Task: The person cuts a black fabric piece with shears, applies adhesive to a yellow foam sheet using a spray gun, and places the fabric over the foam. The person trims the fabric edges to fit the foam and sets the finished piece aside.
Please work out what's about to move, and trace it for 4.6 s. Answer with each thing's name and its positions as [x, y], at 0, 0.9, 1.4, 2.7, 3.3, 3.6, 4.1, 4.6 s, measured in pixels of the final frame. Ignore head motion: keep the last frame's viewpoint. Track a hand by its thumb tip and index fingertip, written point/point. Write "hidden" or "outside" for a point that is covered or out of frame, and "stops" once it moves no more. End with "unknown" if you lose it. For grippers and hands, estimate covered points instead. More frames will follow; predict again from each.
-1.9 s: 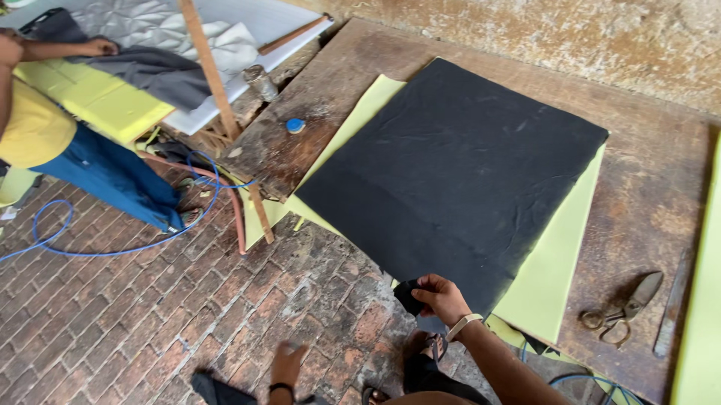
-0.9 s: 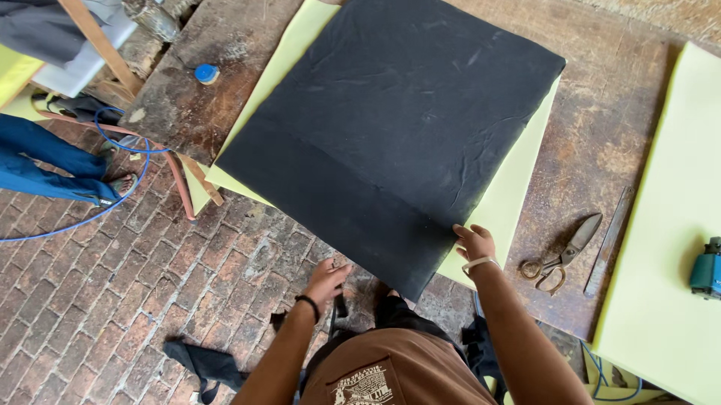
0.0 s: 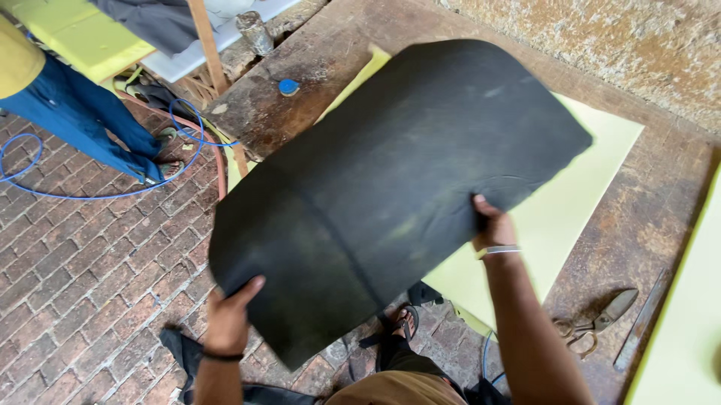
black fabric-covered foam panel: [389, 186] [392, 208] [379, 216] [396, 205] [264, 251] [228, 368] outside outside
left hand: [259, 279]/[254, 269] [326, 334]/[327, 322] [307, 322]/[312, 315] [337, 354]/[344, 345] outside outside outside outside
right hand: [477, 196]/[473, 190] [473, 224]/[477, 231] [459, 250]/[452, 247] [463, 256]/[466, 248] [320, 271]/[311, 263] [261, 359]/[252, 351] outside outside

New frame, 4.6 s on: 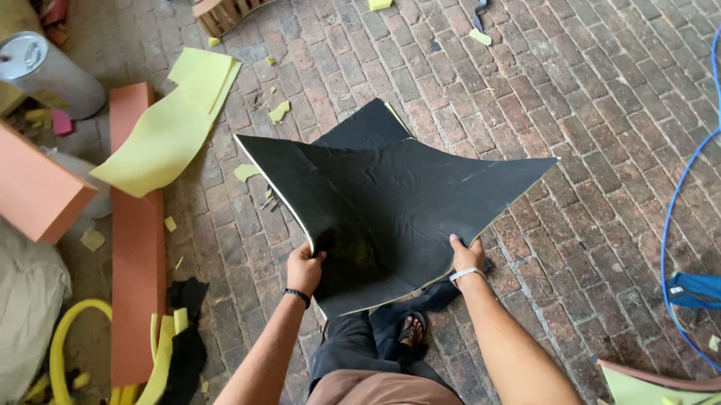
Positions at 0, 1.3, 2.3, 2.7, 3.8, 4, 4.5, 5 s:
black fabric-covered foam panel: [389, 214] [337, 190] [358, 194] [358, 194] hidden hidden hidden hidden
left hand: [323, 254]/[323, 243] [325, 225]/[324, 215] [335, 279]/[334, 274] [364, 217]/[367, 214] [716, 366]/[719, 369] outside outside outside
right hand: [452, 235]/[462, 228] [444, 346]/[443, 342] [429, 302]/[430, 298] [454, 226]/[455, 223] outside outside outside outside

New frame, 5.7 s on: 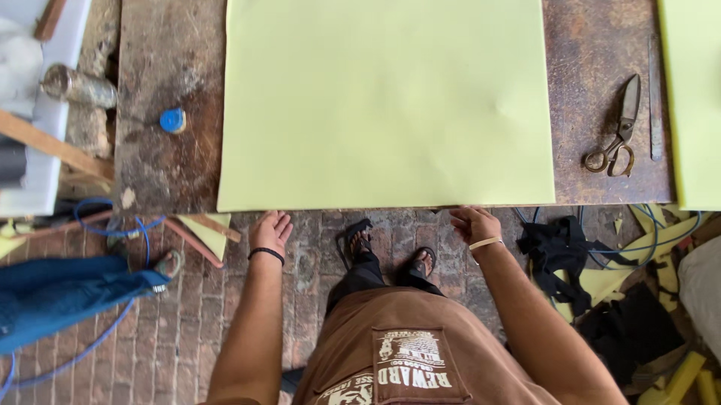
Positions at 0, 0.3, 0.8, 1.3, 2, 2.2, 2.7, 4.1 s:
large metal shears: [621, 133] [621, 133] [621, 133] [621, 133] [621, 133] [621, 133] [616, 154] [505, 340]
left hand: [274, 213]/[274, 207] [297, 216]/[298, 212] [287, 242]/[289, 238] [228, 206]/[230, 202] [348, 138]/[352, 133] [419, 129]/[419, 117] [447, 197]/[445, 178] [335, 308]/[336, 294]
right hand: [464, 207]/[462, 207] [456, 209]/[452, 211] [438, 201]/[433, 204] [379, 176]/[378, 173] [499, 212]/[498, 210] [559, 198]/[561, 196] [623, 177]/[642, 161] [481, 384]/[481, 394]

